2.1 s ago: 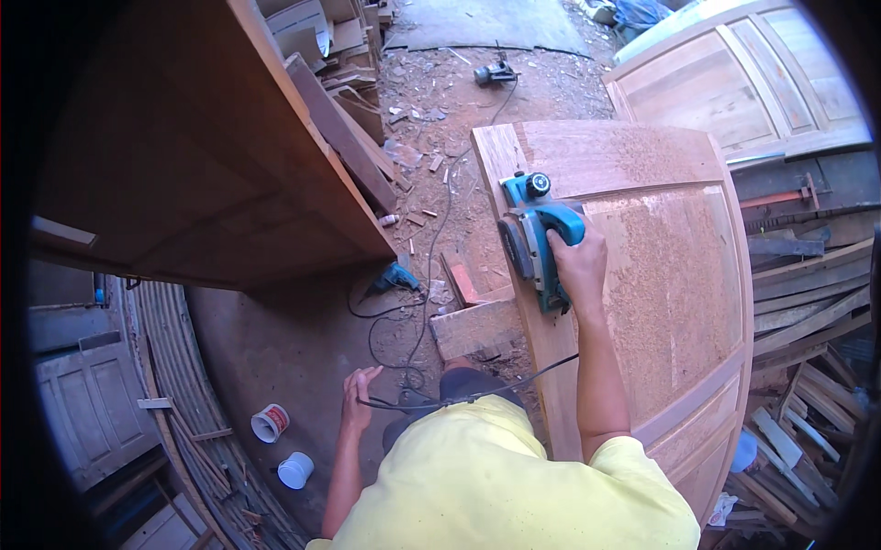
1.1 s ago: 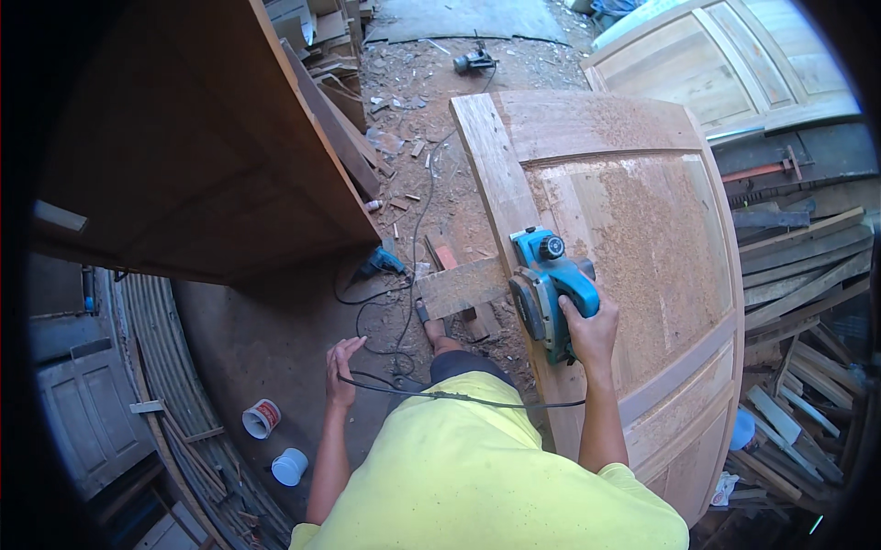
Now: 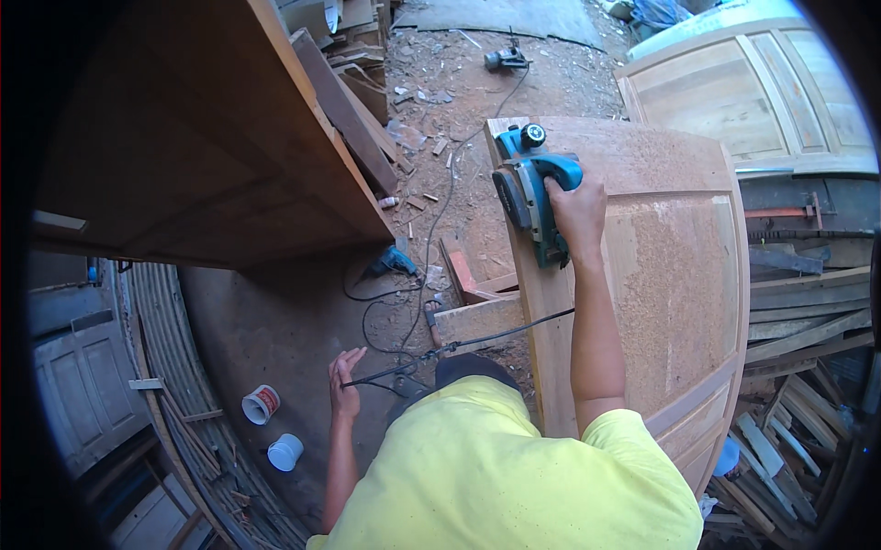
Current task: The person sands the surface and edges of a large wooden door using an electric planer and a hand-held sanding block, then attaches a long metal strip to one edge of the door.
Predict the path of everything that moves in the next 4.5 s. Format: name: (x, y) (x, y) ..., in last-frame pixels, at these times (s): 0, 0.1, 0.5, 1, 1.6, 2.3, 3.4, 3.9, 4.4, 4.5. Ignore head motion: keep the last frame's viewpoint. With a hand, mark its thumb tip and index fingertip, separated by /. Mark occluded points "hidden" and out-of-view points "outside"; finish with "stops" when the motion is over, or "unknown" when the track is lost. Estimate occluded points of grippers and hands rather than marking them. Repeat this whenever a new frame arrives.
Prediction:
teal electric planer: (533, 195) (530, 183) (513, 114) (559, 294) outside outside outside outside outside outside
black planer power cord: (420, 357) (416, 355) (396, 355) (410, 383) (434, 471) outside outside outside outside outside
left hand: (340, 360)/(363, 351) (340, 362)/(363, 353) (356, 366)/(375, 356) (339, 377)/(353, 368) (422, 431)/(436, 421) (527, 538)/(537, 528) outside outside outside outside
right hand: (552, 177)/(561, 165) (547, 161)/(557, 151) (520, 89)/(541, 88) (576, 271)/(581, 291) outside outside outside outside outside outside

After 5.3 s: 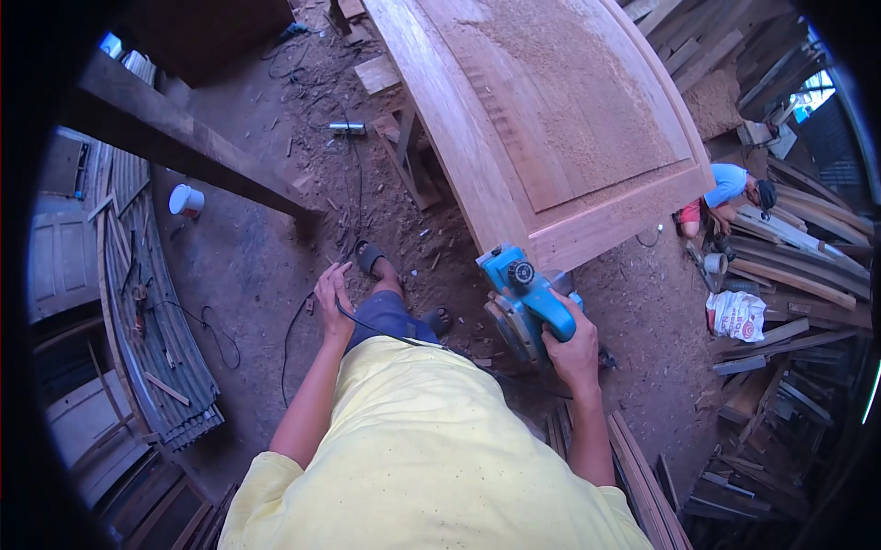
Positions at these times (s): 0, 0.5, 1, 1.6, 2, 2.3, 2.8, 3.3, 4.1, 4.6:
teal electric planer: (526, 302) (508, 262) (486, 212) (442, 127) (420, 87) (405, 57) (390, 23) (380, 7) outside outside
black planer power cord: (392, 337) (390, 321) (390, 313) (393, 295) (381, 259) (364, 225) (332, 172) (333, 133) (326, 123) (330, 93)
left hand: (337, 277)/(347, 266) (330, 259)/(341, 249) (325, 251)/(337, 243) (305, 227)/(321, 219) (282, 199)/(301, 193) (277, 172)/(296, 170) (273, 124)/(292, 129) (287, 79)/(308, 85) (301, 73)/(309, 88) (299, 55)/(308, 67)
right hand: (547, 328)/(554, 288) (530, 284)/(535, 246) (508, 222)/(511, 186) (457, 117)/(462, 93) (434, 71)/(438, 55) (417, 42)/(421, 31) (401, 9)/(408, 3) outside outside outside

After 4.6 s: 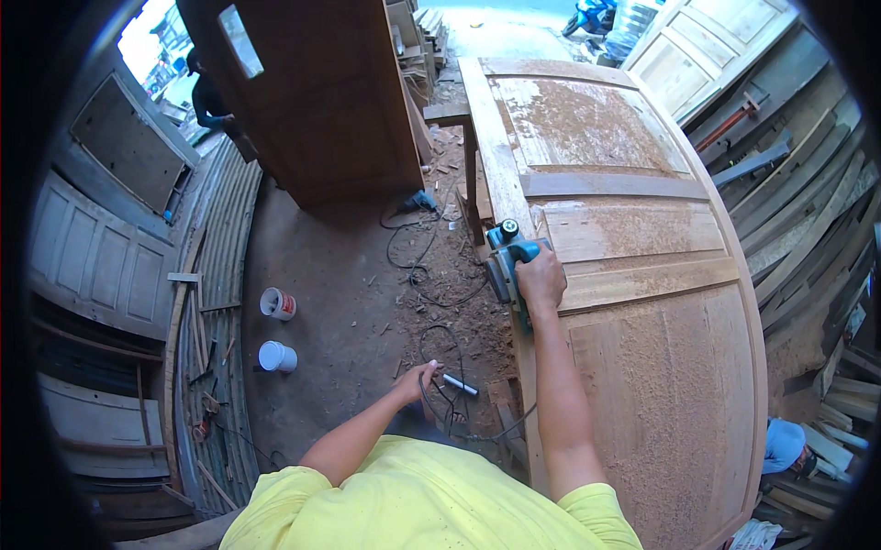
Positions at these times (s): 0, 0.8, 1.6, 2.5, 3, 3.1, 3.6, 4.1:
teal electric planer: (511, 268) (496, 200) (489, 146) (473, 99) (467, 79) (466, 76) (460, 66) (452, 68)
black planer power cord: (461, 434) (457, 376) (455, 292) (430, 228) (425, 196) (427, 192) (425, 174) (386, 179)
left hand: (432, 362)/(439, 367) (421, 312)/(428, 322) (408, 241)/(416, 256) (396, 195)/(405, 211) (389, 175)/(398, 189) (389, 174)/(398, 188) (393, 181)/(397, 192) (349, 195)/(354, 204)
right hand: (526, 262)/(532, 248) (509, 192)/(518, 183) (500, 139)/(507, 131) (482, 94)/(488, 90) (475, 73)/(482, 70) (473, 70)/(480, 67) (466, 59)/(473, 59) (458, 68)/(461, 68)

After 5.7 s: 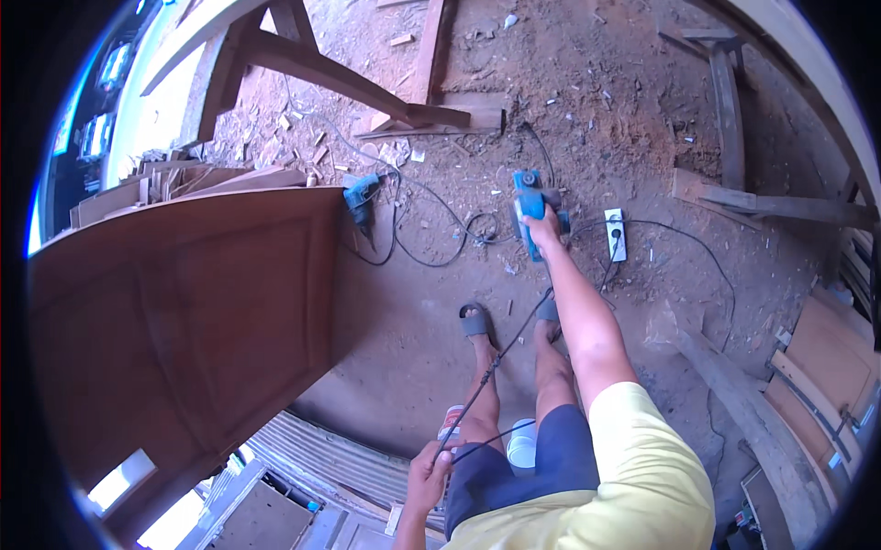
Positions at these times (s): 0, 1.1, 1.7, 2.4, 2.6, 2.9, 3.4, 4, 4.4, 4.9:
teal electric planer: (534, 213) (494, 168) stops
black planer power cord: (485, 378) (454, 306) (485, 277) (576, 254) (568, 258) (563, 275) (543, 312) (549, 300) (568, 349) (621, 317)
white power strip: (615, 235) (615, 235) (615, 235) (615, 235) (610, 234) (590, 247) (568, 290) (571, 277) (543, 246) (535, 249)
left hand: (447, 449)/(460, 444) (454, 346)/(458, 343) (512, 336)/(510, 308) (558, 272)/(560, 259) (554, 270)/(550, 260) (548, 276)/(537, 267) (578, 280)/(561, 283) (582, 270)/(564, 270) (549, 238)/(538, 249) (540, 237)/(538, 253)
right hand: (522, 216)/(536, 204) (545, 233)/(537, 220) (516, 332)/(515, 325) (618, 233)/(628, 220) (611, 234)/(621, 234) (598, 262)/(600, 256) (578, 305)/(577, 298) (571, 290)/(578, 292) (603, 344)/(606, 344) (588, 327)/(599, 324)

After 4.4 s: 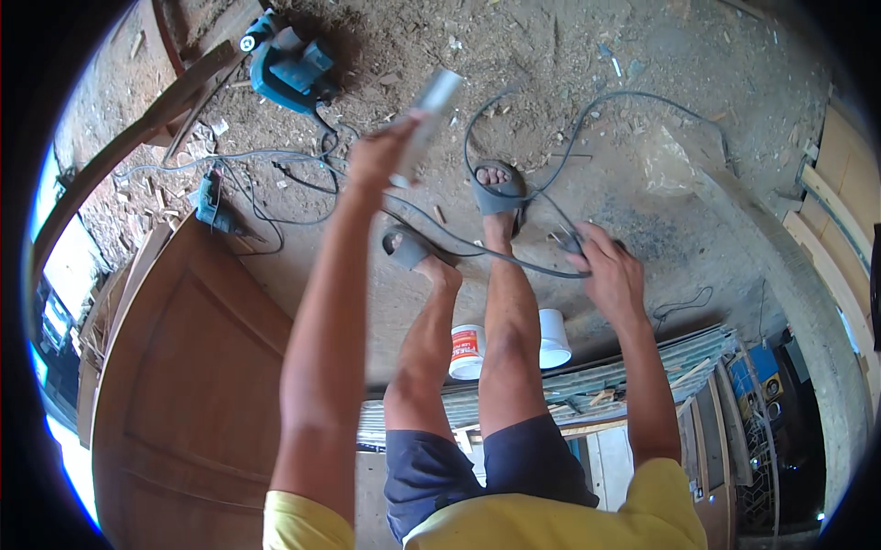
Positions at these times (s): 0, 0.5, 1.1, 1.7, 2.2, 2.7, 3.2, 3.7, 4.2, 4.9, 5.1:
black planer power cord: (530, 267) (604, 169) (604, 169) (604, 169) (604, 169) (604, 169) (604, 169) hidden hidden hidden hidden
white power strip: (427, 124) (416, 136) (391, 142) (412, 161) (298, 230) (298, 230) (298, 230) (298, 230) (298, 230) hidden hidden
left hand: (417, 117)/(417, 135) (393, 128)/(416, 145) (359, 137)/(395, 148) (384, 163)/(409, 187) (272, 320)/(270, 298) (369, 341)/(368, 319) (706, 318)/(701, 292) (733, 294)/(719, 280) (818, 220)/(809, 201) unknown
right hand: (582, 255)/(588, 252) (558, 200)/(573, 189) (513, 122)/(513, 115) (408, 231)/(396, 221) (521, 359)/(525, 332) (547, 386)/(544, 382) (686, 391)/(685, 385) (753, 333)/(750, 325) (811, 273)/(807, 269) unknown

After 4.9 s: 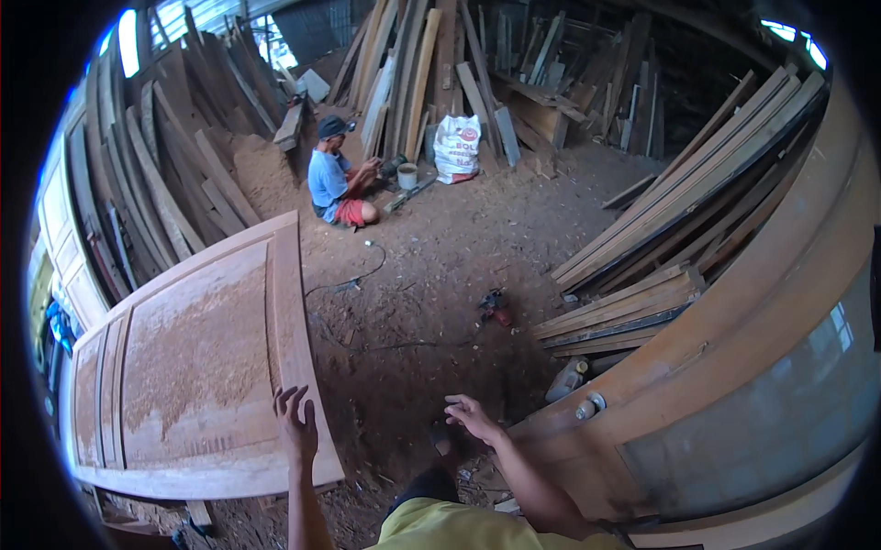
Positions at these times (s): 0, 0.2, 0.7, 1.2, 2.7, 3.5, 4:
left hand: (312, 404)/(305, 390) (292, 363)/(283, 350) (244, 320)/(224, 329) (242, 348)/(223, 366) (251, 214)/(249, 218) (279, 148)/(274, 156) (272, 154)/(271, 163)
right hand: (453, 412)/(451, 404) (473, 375)/(473, 377) (513, 374)/(515, 381) (389, 217)/(389, 218) (319, 146)/(321, 151) (353, 140)/(354, 143) (355, 132)/(356, 135)

